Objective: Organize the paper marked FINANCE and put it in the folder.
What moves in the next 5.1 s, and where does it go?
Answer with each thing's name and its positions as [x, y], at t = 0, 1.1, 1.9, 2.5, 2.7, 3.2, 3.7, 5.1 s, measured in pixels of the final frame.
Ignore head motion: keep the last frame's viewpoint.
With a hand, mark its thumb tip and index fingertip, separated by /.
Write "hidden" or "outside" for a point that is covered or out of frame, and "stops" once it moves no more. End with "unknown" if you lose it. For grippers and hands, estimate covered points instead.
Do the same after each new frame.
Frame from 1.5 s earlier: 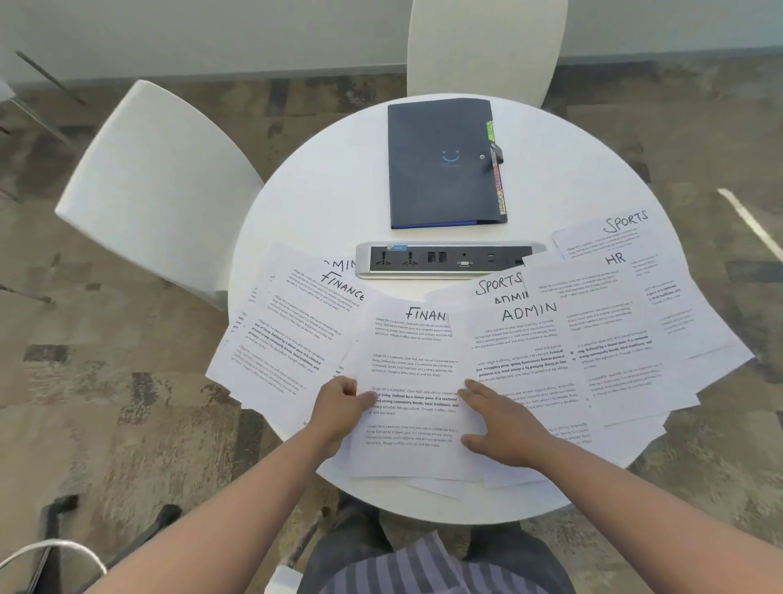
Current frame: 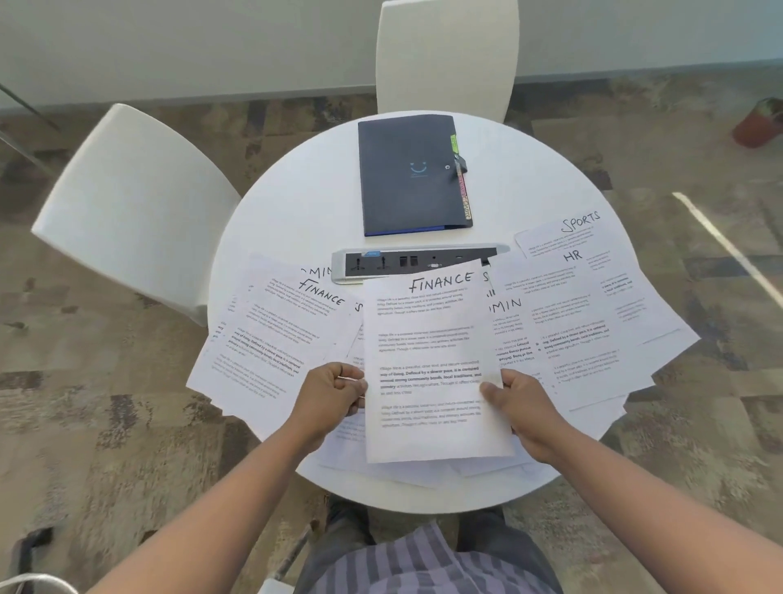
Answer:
paper marked FINANCE: [432, 363] [438, 358] [426, 349] [448, 347] [458, 346] [467, 340] [476, 346] [479, 317]
paper marked FINANCE: [284, 347] [275, 339] [271, 337] [322, 363] [334, 365] [347, 373] [357, 369] [389, 332]
left hand: [362, 386]/[361, 381] [304, 417]/[282, 367] [268, 384]/[273, 396] [343, 401]/[349, 409] [358, 401]/[366, 400] [328, 407]/[290, 389] [319, 404]/[310, 404] [343, 354]/[343, 340]
right hand: [487, 383]/[477, 380] [482, 378]/[474, 374] [470, 372]/[461, 366] [490, 374]/[483, 367] [503, 374]/[496, 369] [513, 369]/[505, 362] [523, 376]/[514, 371] [472, 366]/[456, 353]

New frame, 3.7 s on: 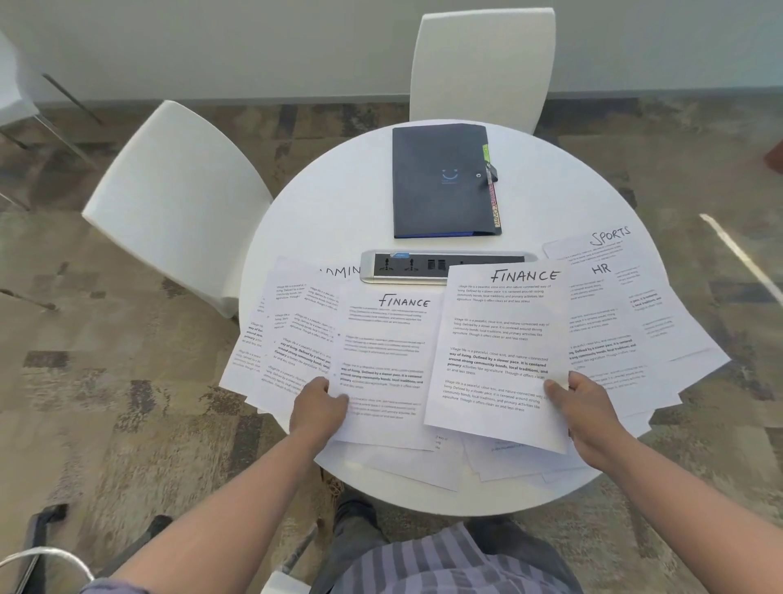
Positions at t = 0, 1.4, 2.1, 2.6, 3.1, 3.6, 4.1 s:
paper marked FINANCE: [502, 352] [511, 321] [531, 219] hidden hidden hidden hidden
paper marked FINANCE: [385, 365] [425, 328] [450, 318] [459, 355] [450, 357] [461, 367] [466, 357]
left hand: [344, 398]/[336, 397] [376, 348]/[374, 335] [396, 349]/[393, 328] [382, 359]/[402, 340] [378, 359]/[394, 336] [381, 368]/[405, 352] [402, 378]/[427, 357]
right hand: [549, 383]/[540, 378] [502, 368]/[486, 354] [496, 349]/[486, 333] [502, 374]/[489, 355] [494, 377]/[490, 380] [499, 383]/[490, 366] [506, 396]/[495, 386]

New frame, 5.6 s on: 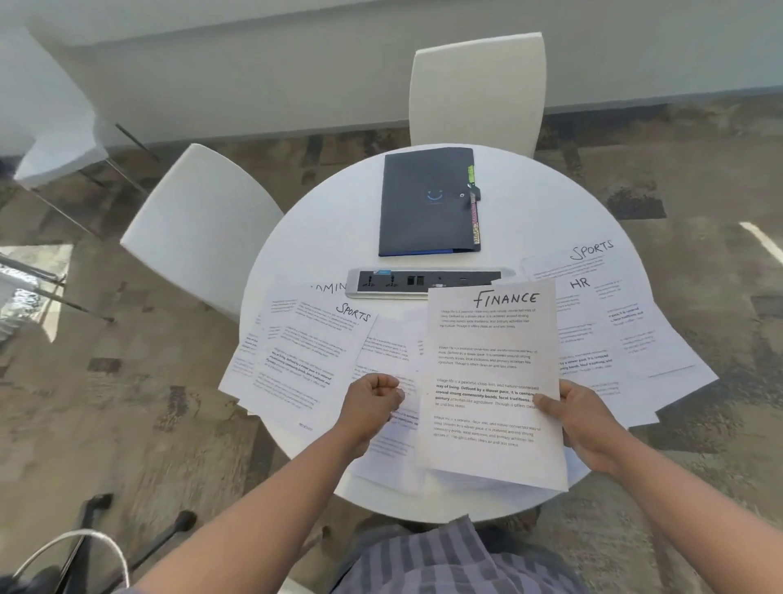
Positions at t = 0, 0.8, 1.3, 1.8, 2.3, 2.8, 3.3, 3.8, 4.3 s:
paper marked FINANCE: [492, 382] [424, 364] [421, 365] [429, 362] [413, 362] [412, 362] [406, 364] [406, 361] [424, 352]
paper marked SPORTS: [306, 367] [291, 355] [267, 350] [238, 345] [167, 359] stops
paper marked ADMIN: [281, 312] [281, 312] [281, 312] [281, 312] [281, 312] [275, 341] [276, 347] [243, 289] [297, 312]
left hand: [401, 396]/[397, 389] [291, 373]/[260, 355] [285, 378]/[267, 366] [305, 395]/[307, 385] [283, 365]/[266, 369] [279, 382]/[249, 367] [274, 387]/[248, 379] [211, 323]/[217, 317] [254, 342]/[257, 336]
right hand: [536, 398]/[527, 390] [458, 377]/[452, 371] [453, 377]/[448, 370] [461, 378]/[454, 370] [445, 376]/[439, 368] [442, 376]/[436, 368] [437, 376]/[430, 368] [438, 374]/[431, 365] [455, 368]/[453, 360]

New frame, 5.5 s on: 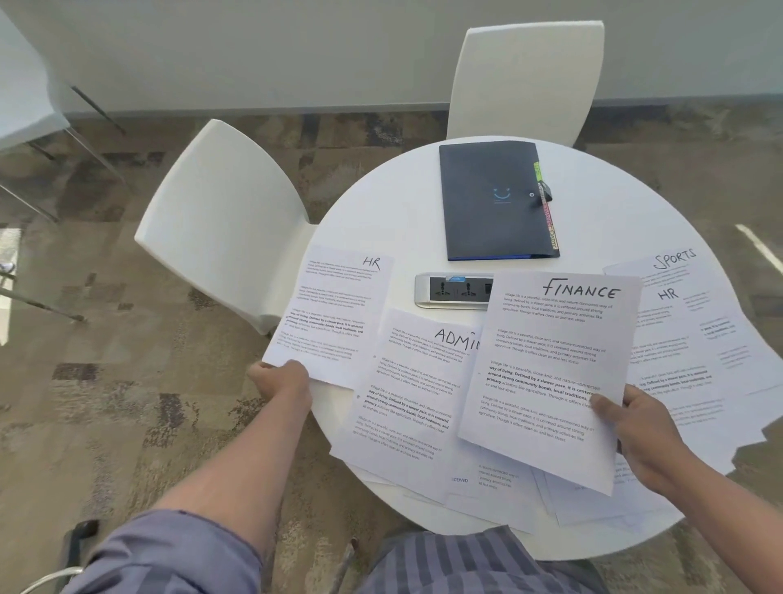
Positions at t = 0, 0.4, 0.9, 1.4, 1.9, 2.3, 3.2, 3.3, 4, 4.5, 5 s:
paper marked FINANCE: [553, 376] [541, 373] [540, 373] [544, 375] [554, 378] [578, 388] [638, 434] [639, 442] [510, 466] [503, 471] [515, 468]
paper marked ADMIN: [410, 402] [410, 402] [411, 396] [413, 396] [345, 341] stops
paper marked HR: [333, 316] [346, 266] stops
left hand: [294, 372]/[273, 366] [399, 402]/[354, 381] [391, 404]/[354, 385] [388, 401]/[368, 396] [289, 341]/[296, 335] [376, 361]/[357, 328] [565, 442]/[533, 440] [587, 453]/[572, 457] [487, 515]/[479, 497] [480, 518]/[473, 503] [499, 518]/[488, 497]
right hand: [595, 397]/[587, 388] [584, 396]/[577, 385] [582, 395]/[575, 385] [587, 397]/[580, 386] [597, 400]/[589, 389] [624, 412]/[616, 404] [695, 461]/[681, 447] [692, 463]/[677, 449] [692, 474]/[693, 458] [664, 483]/[692, 469] [663, 469]/[668, 466]

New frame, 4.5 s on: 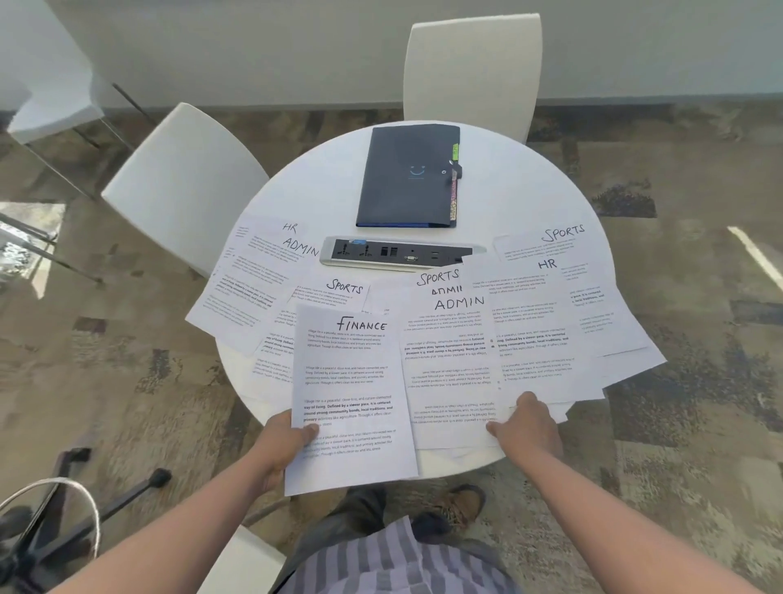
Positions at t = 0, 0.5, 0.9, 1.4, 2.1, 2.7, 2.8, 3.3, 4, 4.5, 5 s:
paper marked FINANCE: [350, 398] [355, 393] [395, 379] [393, 320] [352, 282] [369, 290] [368, 290] [365, 287] [393, 296] [410, 313] [425, 328]
paper marked SPORTS: [284, 343] [284, 343] [284, 343] [284, 343] [284, 343] [284, 343] [284, 343] [284, 343] [284, 343] [299, 337] [303, 336]
paper marked ADMIN: [253, 291] [253, 291] [253, 291] [253, 291] [251, 294] [264, 260] [266, 258] [259, 258] [256, 260] [280, 217] [280, 217]
paper marked HR: [266, 228] [266, 228] [266, 228] [266, 228] [272, 225] [285, 200] stops
left hand: [315, 430]/[318, 420] [324, 428]/[327, 415] [358, 410]/[363, 399] [239, 332]/[213, 330] [203, 324]/[199, 327] [222, 276]/[211, 276] [222, 269]/[211, 266] [210, 269]/[204, 270] [206, 267]/[189, 279] [282, 342]/[253, 336] [277, 360]/[263, 350]
right hand: [490, 423]/[518, 413] [477, 404]/[491, 405] [442, 397]/[431, 390] [426, 347]/[420, 336] [376, 305]/[373, 296] [390, 312]/[387, 303] [390, 312]/[388, 303] [387, 311]/[385, 301] [411, 326]/[410, 314] [434, 346]/[431, 333] [455, 362]/[449, 349]

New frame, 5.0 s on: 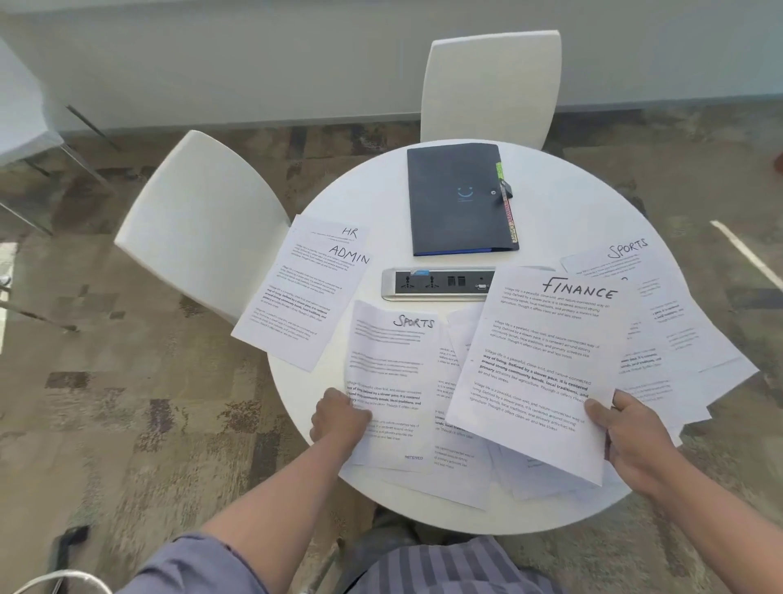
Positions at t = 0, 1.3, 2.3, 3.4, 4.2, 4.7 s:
paper marked FINANCE: [542, 367] [470, 340] [609, 395] [601, 395] [598, 397] [569, 386]
paper marked SPORTS: [391, 386] [293, 317] [304, 321] stops
printed paper sheet: [459, 453] [459, 453] [421, 409] [418, 409] [407, 392] [340, 365]
left hand: [367, 416]/[347, 407] [243, 320]/[245, 321] [436, 437]/[383, 411] [430, 434]/[387, 415] [387, 389]/[393, 409] [315, 365]/[323, 377]
right hand: [588, 403]/[579, 389] [509, 369]/[503, 358] [663, 431]/[650, 418] [651, 429]/[640, 417] [648, 431]/[639, 419] [618, 416]/[607, 406]

